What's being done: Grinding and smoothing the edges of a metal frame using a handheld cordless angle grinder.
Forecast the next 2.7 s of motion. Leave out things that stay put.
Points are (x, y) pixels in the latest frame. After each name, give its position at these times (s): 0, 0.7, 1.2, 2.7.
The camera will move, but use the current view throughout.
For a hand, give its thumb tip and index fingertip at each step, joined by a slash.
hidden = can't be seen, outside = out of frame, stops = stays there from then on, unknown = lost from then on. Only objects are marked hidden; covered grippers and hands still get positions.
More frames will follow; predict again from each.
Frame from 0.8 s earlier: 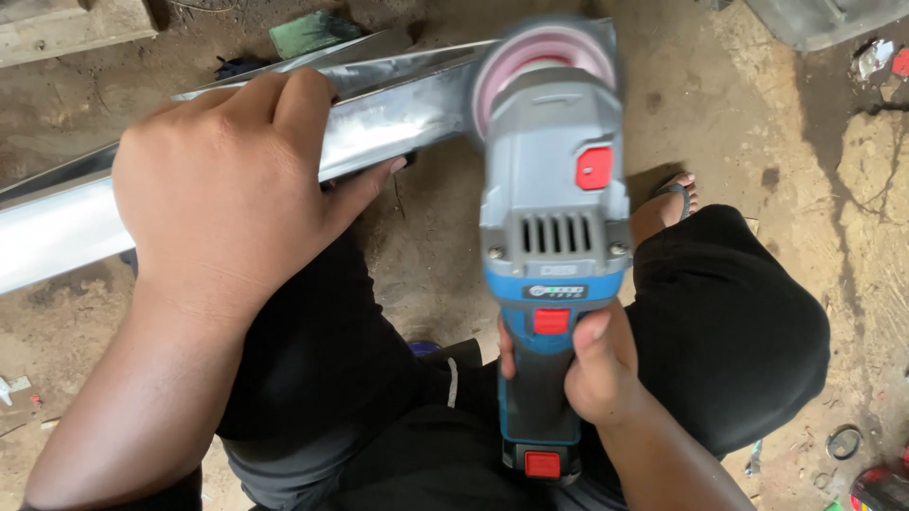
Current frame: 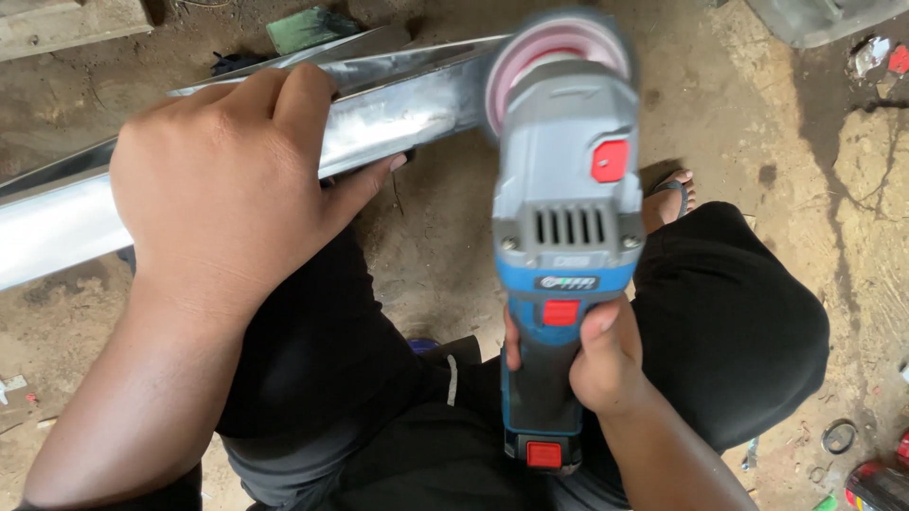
blue and grey cordless angle grinder: (562, 244) (551, 247) (641, 230) (623, 240)
right hand: (603, 314)/(509, 292) (600, 315)/(506, 305) (682, 280)/(564, 283) (660, 285)/(554, 276)

